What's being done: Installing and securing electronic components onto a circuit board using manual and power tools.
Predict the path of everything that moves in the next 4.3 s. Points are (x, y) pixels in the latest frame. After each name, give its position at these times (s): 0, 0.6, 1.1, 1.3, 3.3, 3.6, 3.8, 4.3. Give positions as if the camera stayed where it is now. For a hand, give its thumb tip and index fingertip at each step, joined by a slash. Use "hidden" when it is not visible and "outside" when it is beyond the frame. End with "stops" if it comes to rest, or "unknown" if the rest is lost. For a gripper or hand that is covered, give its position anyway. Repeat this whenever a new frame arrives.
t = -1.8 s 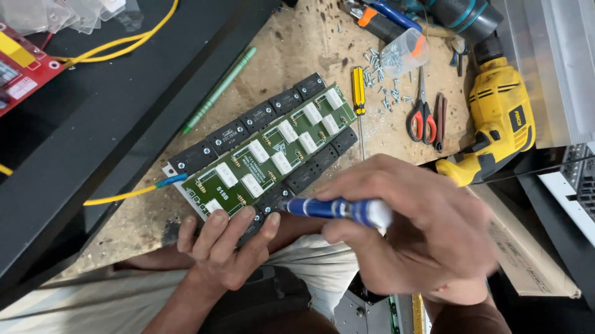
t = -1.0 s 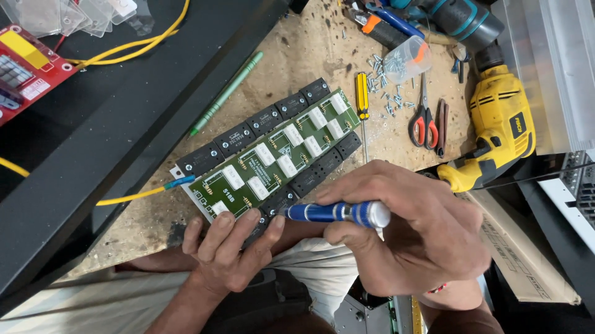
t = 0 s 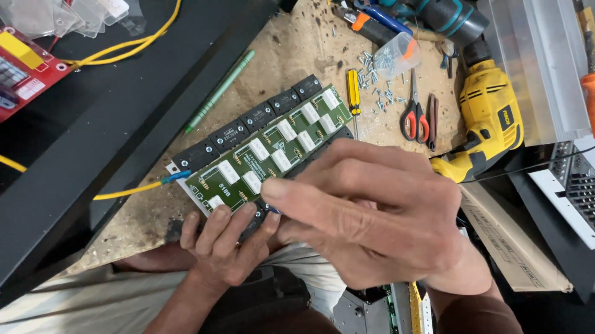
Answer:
blue precision screwdriver: (274, 210) (292, 210) (280, 209) (298, 213) (377, 97) stops
teal cordless drill: (446, 15) (446, 15) (446, 15) (446, 15) hidden hidden hidden (475, 197)
left hand: (273, 225)/(274, 216) (271, 227)/(276, 217) (268, 225)/(276, 215) (276, 224)/(275, 217) (262, 235)/(260, 215) (268, 228)/(274, 215) (272, 215)/(276, 211) (264, 224)/(275, 215)
right hand: (276, 213)/(276, 191) (277, 228)/(289, 184) (306, 212)/(293, 187) (274, 242)/(302, 199) unknown

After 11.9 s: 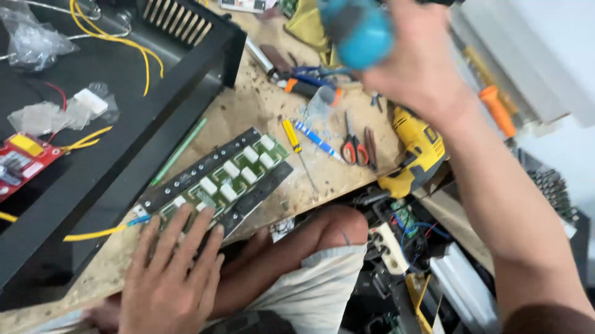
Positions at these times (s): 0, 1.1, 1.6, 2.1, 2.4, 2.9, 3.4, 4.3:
teal cordless drill: (361, 32) hidden hidden hidden (352, 97) stops
green circuit board on heatsink: (214, 188) (214, 188) (214, 188) (215, 183) (215, 175) (233, 152) (239, 156) (220, 202)
left hand: (222, 255)/(223, 230) (258, 207)/(252, 190) (255, 204)/(245, 195) (225, 240)/(184, 167) (234, 214)/(176, 158) (275, 167)/(199, 190) (273, 178)/(200, 193) (222, 252)/(181, 197)

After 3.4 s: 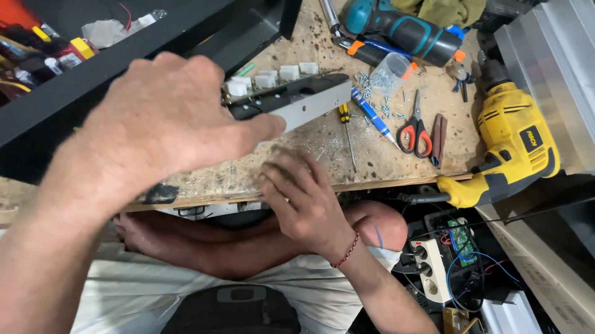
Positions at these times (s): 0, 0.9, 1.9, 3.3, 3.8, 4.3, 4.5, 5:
green circuit board on heatsink: (260, 97) (238, 151) (242, 153) stops
small translucent insulator sheet: hidden hidden (275, 188) (285, 194) (331, 157) (335, 154) hidden hidden
left hand: (285, 124)/(203, 123) (224, 202)/(195, 131) (244, 213)/(229, 175) (267, 212)/(262, 193) (289, 183)/(288, 151) (293, 178)/(289, 149) (293, 175)/(289, 148) (324, 181)/(318, 126)
right hand: (259, 194)/(262, 180) (324, 197)/(328, 179) (285, 189)/(282, 189) (301, 195)/(297, 196) (344, 162)/(342, 160) (343, 162)/(341, 160) (348, 170)/(350, 167) (364, 175)/(363, 170)

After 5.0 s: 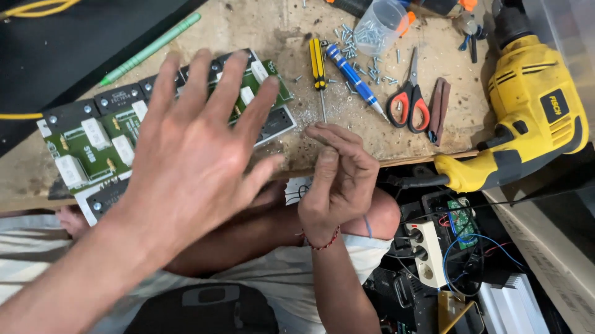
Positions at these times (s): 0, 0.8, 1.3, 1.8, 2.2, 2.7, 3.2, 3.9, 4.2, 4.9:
small translucent insulator sheet: hidden hidden hidden (232, 182) (205, 163) (203, 160) stops
left hand: (283, 160)/(269, 83) (280, 127)/(279, 91) (280, 132)/(276, 90) (197, 246)/(202, 220) (181, 211)/(205, 190) (178, 204)/(204, 173) (174, 203)/(199, 169) (181, 205)/(203, 169) (177, 207)/(203, 170) (176, 207)/(201, 171)
right hand: (332, 151)/(331, 144) (338, 147)/(338, 142) (334, 149)/(336, 144) (260, 183)/(233, 190) (229, 162)/(209, 164) (227, 156)/(207, 158) (236, 154)/(205, 158) (221, 159)/(209, 157) (237, 154)/(210, 154) (239, 154)/(210, 155)

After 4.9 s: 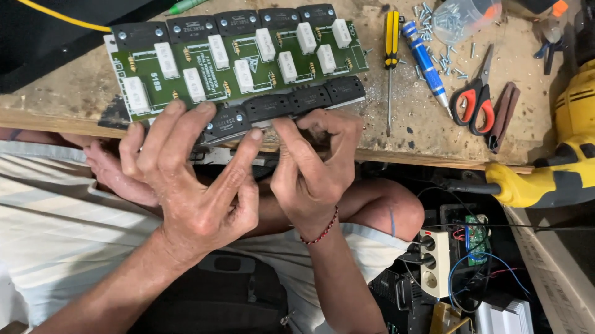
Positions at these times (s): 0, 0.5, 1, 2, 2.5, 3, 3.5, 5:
small translucent insulator sheet: (267, 122) (284, 206) (282, 203) (293, 163) (292, 167) stops
red and black scissors: (477, 95) (477, 95) (477, 95) (334, 223) (297, 229) (291, 220) (288, 220) (284, 221)
left hand: (229, 171)/(261, 137) (233, 256)/(229, 194) (276, 220)/(297, 176) (278, 170)/(270, 137) (272, 172)/(260, 143) (270, 166)/(260, 144) (266, 164)/(257, 143) (263, 164)/(256, 143)
right hand: (302, 126)/(277, 121) (299, 220)/(316, 203) (502, 108)/(497, 117) (315, 245)/(316, 188) (283, 287)/(271, 213) (269, 264)/(265, 221) (262, 264)/(259, 217) (256, 267)/(254, 229)

